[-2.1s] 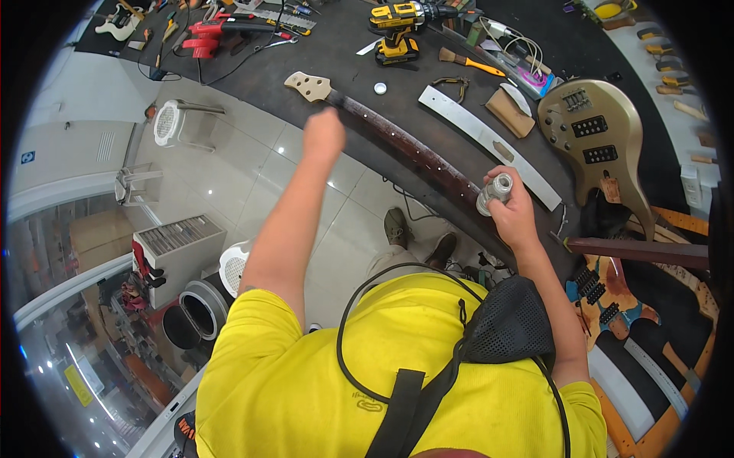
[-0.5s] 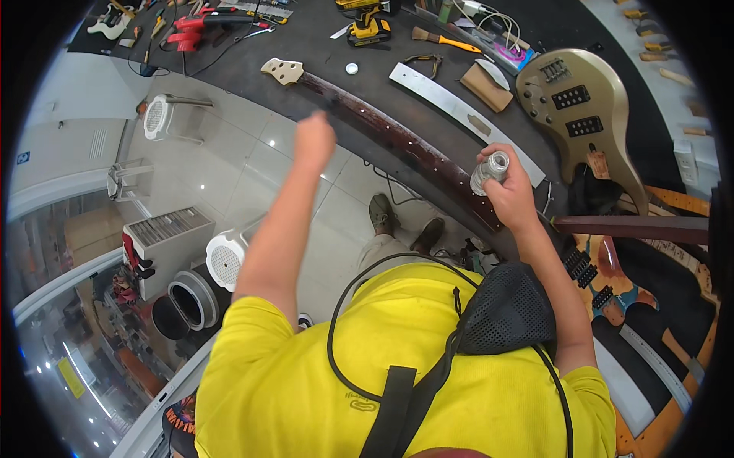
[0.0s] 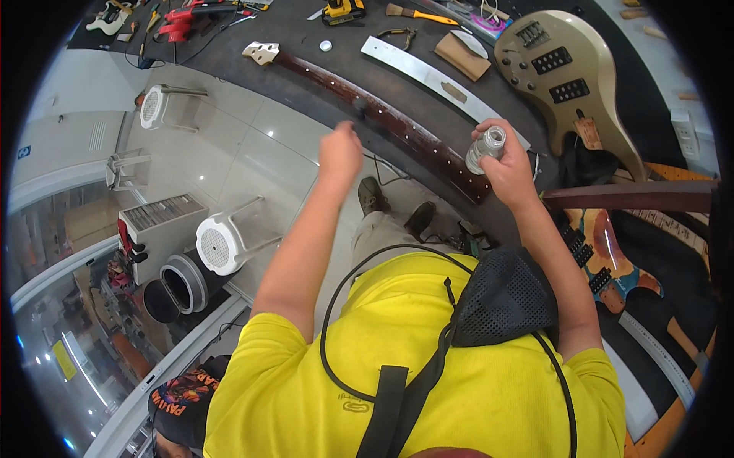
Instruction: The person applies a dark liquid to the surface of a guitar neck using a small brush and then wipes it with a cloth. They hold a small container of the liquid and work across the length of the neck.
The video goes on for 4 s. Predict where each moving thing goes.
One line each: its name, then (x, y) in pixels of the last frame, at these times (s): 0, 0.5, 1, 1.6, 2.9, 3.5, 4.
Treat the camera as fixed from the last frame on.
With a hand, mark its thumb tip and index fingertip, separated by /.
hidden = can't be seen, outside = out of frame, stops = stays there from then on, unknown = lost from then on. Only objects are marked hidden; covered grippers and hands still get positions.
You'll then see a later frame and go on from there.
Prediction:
small clear glass bottle: (485, 150) (503, 162) (514, 167) (515, 166) (529, 163) (535, 168) (533, 175)
small dark-headed applicator brush: (359, 109) (386, 122) (369, 109) (380, 109) (402, 125) (489, 191) (465, 177)
left hand: (362, 138)/(362, 128) (381, 150)/(381, 140) (361, 123)/(360, 116) (373, 128)/(374, 118) (407, 155)/(409, 140) (468, 203)/(473, 190) (450, 188)/(455, 176)
right hand: (488, 156)/(482, 129) (505, 168)/(500, 142) (514, 173)/(512, 147) (515, 172)/(512, 146) (527, 167)/(527, 142) (535, 171)/(536, 147) (532, 178)/(535, 155)

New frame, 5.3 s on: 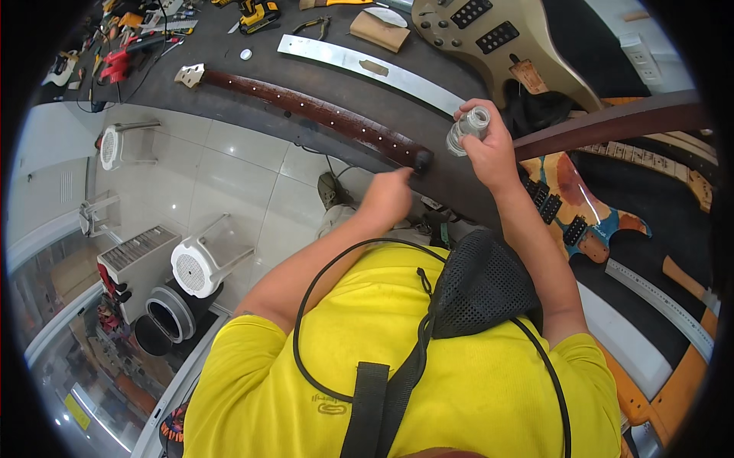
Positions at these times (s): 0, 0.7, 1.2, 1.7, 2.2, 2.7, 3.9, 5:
small clear glass bottle: (468, 131) (457, 127) (455, 127) (461, 128) (468, 124) (463, 122) (441, 118) (392, 82)
small dark-headed applicator brush: (421, 161) (419, 172) (389, 150) (292, 111) (279, 106) (265, 97) (229, 83) (208, 83)
left hand: (402, 177)/(409, 165) (403, 194)/(409, 181) (371, 179)/(378, 163) (296, 134)/(299, 120) (287, 128)/(290, 115) (274, 118)/(277, 106) (227, 102)/(231, 94) (207, 106)/(211, 91)
right hand: (468, 135)/(466, 109) (458, 129)/(454, 103) (457, 129)/(452, 104) (462, 129)/(458, 104) (467, 125)/(463, 100) (463, 126)/(459, 99) (442, 122)/(435, 93) (394, 88)/(392, 54)

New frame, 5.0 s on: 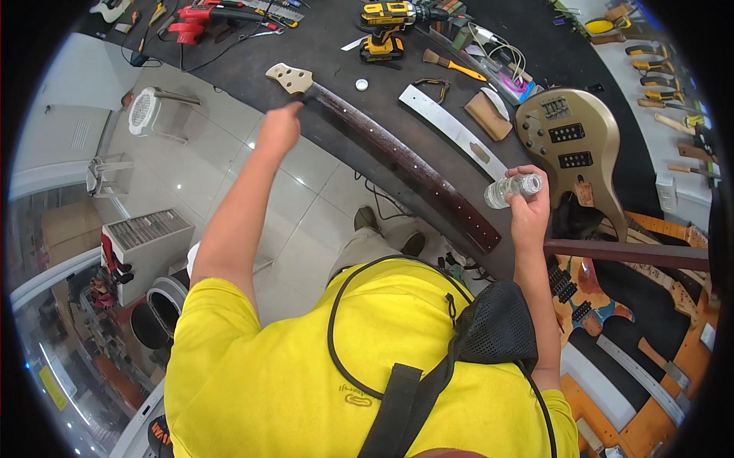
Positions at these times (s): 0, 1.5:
small dark-headed applicator brush: (310, 94) (396, 179)
left hand: (302, 119)/(310, 104) (379, 190)/(387, 182)

